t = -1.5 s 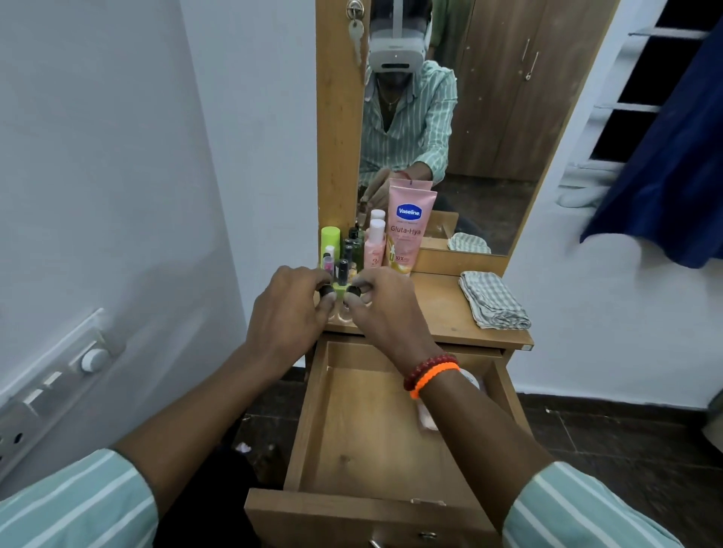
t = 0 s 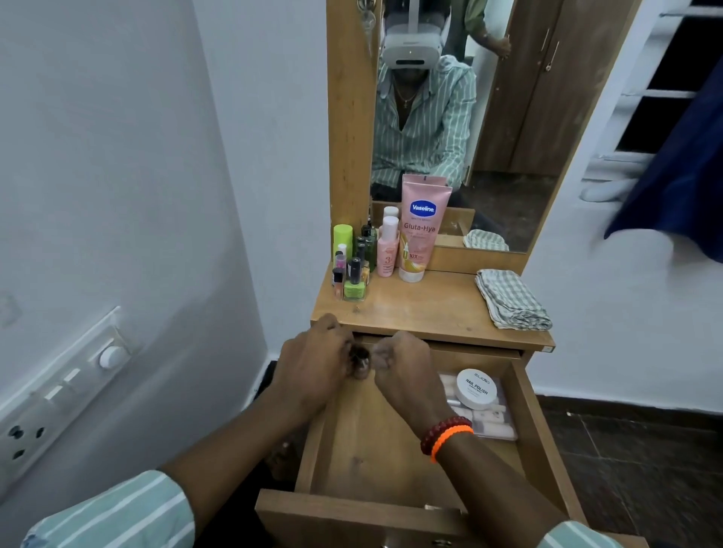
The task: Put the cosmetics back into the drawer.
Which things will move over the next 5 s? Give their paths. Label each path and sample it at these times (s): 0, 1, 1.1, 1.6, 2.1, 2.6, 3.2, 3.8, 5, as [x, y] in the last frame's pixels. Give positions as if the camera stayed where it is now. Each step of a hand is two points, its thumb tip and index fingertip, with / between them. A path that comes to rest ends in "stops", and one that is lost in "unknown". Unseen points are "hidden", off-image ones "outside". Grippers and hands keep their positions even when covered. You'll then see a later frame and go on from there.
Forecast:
slim nude-pink nail polish bottle: [338, 284] [350, 313] [352, 339] [349, 350] [345, 361] [342, 371] [342, 371] hidden hidden
lime green nail polish bottle: [355, 284] [368, 304] [375, 321] [361, 374] [355, 381] [359, 375] stops
pink and red lip balm tube: [340, 263] [340, 263] [340, 263] [340, 263] [340, 263] [340, 263] [343, 336] [345, 393] [342, 379]
silver-grey nail polish bottle: hidden [354, 277] [354, 277] [354, 277] [354, 277] [354, 277] [353, 280] [383, 380] [355, 390]
left hand: [347, 341]/[351, 342] [353, 299]/[356, 287] [354, 322]/[360, 309] [342, 373]/[348, 375] [342, 369]/[353, 369] [340, 278]/[336, 254] [346, 266]/[339, 260] [349, 380]/[349, 386] [342, 321]/[342, 306]
right hand: [382, 355]/[379, 372] [375, 278]/[370, 275] [381, 292]/[377, 294] [368, 357]/[372, 369] [357, 363]/[360, 369] [370, 289]/[365, 265] [355, 271]/[356, 278] [387, 376]/[382, 373] [374, 347]/[377, 351]

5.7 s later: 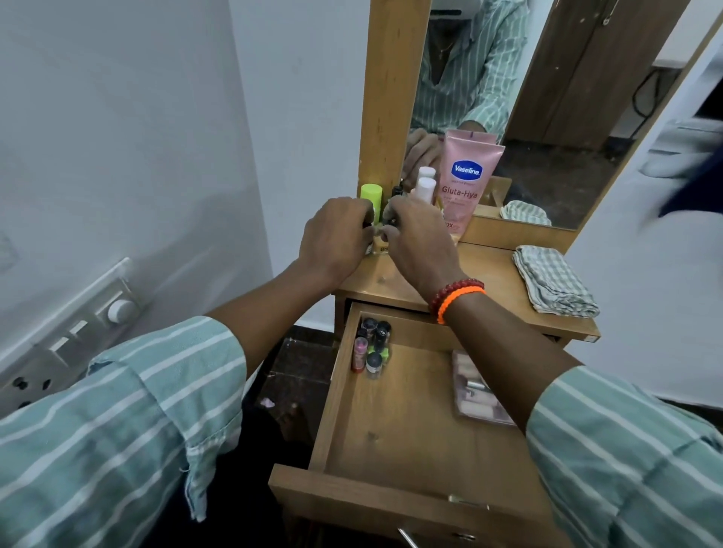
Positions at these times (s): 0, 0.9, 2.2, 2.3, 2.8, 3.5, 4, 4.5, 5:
amber yellow nail polish bottle: [381, 238] [385, 387] [379, 377] stops
white-capped dark nail polish bottle: [375, 216] [375, 216] hidden hidden [371, 251] [362, 395] [359, 389] stops
square beige nail polish bottle: hidden [391, 229] hidden hidden [394, 254] [387, 397] [378, 399] stops
left hand: [374, 222]/[368, 220] [371, 361]/[372, 372] [376, 213]/[372, 201] [373, 216]/[371, 206] [378, 232]/[378, 218] [370, 376]/[379, 367] [370, 377]/[370, 359] [371, 327]/[360, 323] [378, 199]/[370, 179]
right hand: [395, 223]/[392, 225] [385, 372]/[384, 365] [397, 220]/[392, 181] [395, 218]/[392, 190] [406, 224]/[401, 220] [396, 377]/[389, 383] [384, 380]/[383, 390] [403, 313]/[400, 317] [398, 204]/[399, 170]

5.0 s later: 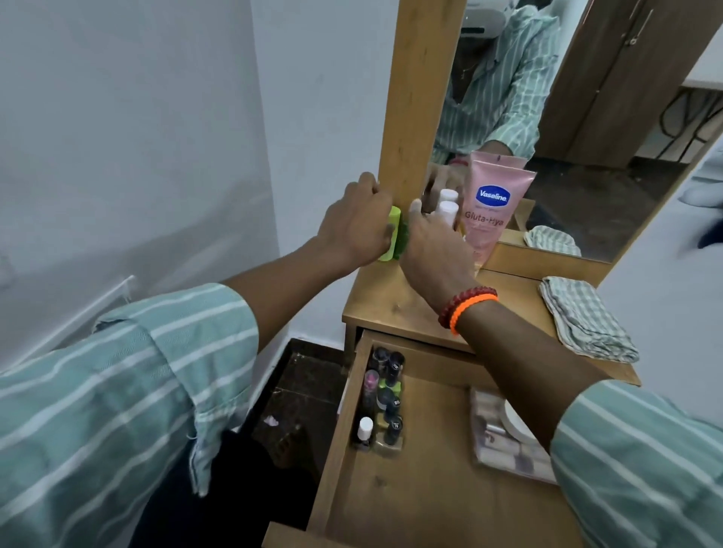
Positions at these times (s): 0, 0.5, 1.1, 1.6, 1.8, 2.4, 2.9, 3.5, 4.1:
lime green cylindrical container: [390, 233] [388, 235] [395, 359] [367, 453] [365, 449] [362, 444] [357, 449] stops
green glass bottle with black cap: [402, 238] [399, 246] [432, 356] [408, 455] [394, 458] stops
small pink bottle with white cap: [446, 216] [446, 216] [446, 216] [446, 216] [446, 216] [446, 216] [446, 216] [446, 236] [454, 246]
left hand: [395, 223]/[388, 201] [395, 224]/[383, 220] [417, 355]/[402, 316] [390, 460]/[382, 421] [384, 457]/[378, 424] [381, 461]/[377, 413] [408, 353]/[400, 322] [441, 256]/[435, 253] [438, 267]/[434, 270]
right hand: [417, 229]/[419, 193] [402, 223]/[407, 227] [440, 328]/[444, 312] [425, 439]/[421, 441] [412, 441]/[408, 446] [388, 446]/[398, 432] [454, 324]/[457, 307] [444, 243]/[447, 209] [444, 252]/[448, 229]

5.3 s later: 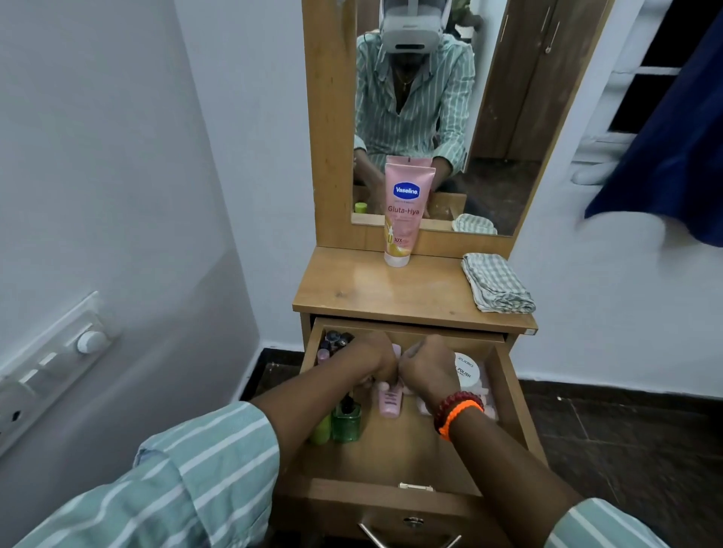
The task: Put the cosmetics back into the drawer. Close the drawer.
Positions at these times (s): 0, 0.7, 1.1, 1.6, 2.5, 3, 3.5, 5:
pink Vaseline lotion tube: [404, 214] [404, 214] [404, 214] [404, 209] [441, 432] [443, 452] [445, 468] [445, 468]
wooden drawer with metal handle: [407, 427] [407, 427] [407, 427] [407, 427] [407, 427] [407, 427] [407, 427] [409, 380]
left hand: [391, 377]/[387, 371] [393, 316]/[376, 318] [412, 260]/[387, 255] [410, 250]/[379, 232] [396, 442]/[385, 406] [406, 459]/[397, 427] [415, 451]/[381, 425] [379, 404]/[373, 311]
right hand: [402, 349]/[404, 364] [420, 315]/[416, 319] [435, 182]/[431, 169] [415, 172]/[409, 164] [465, 415]/[450, 393] [464, 436]/[454, 411] [431, 447]/[436, 428] [433, 413]/[435, 310]

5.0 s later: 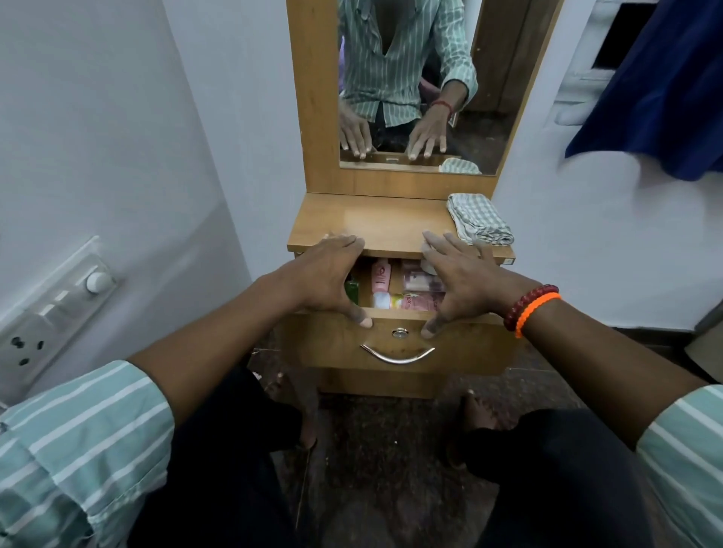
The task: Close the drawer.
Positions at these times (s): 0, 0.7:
wooden drawer with metal handle: [399, 307] [395, 285]
left hand: [372, 322]/[363, 244] [373, 264]/[367, 233]
right hand: [420, 331]/[421, 244] [416, 273]/[432, 260]

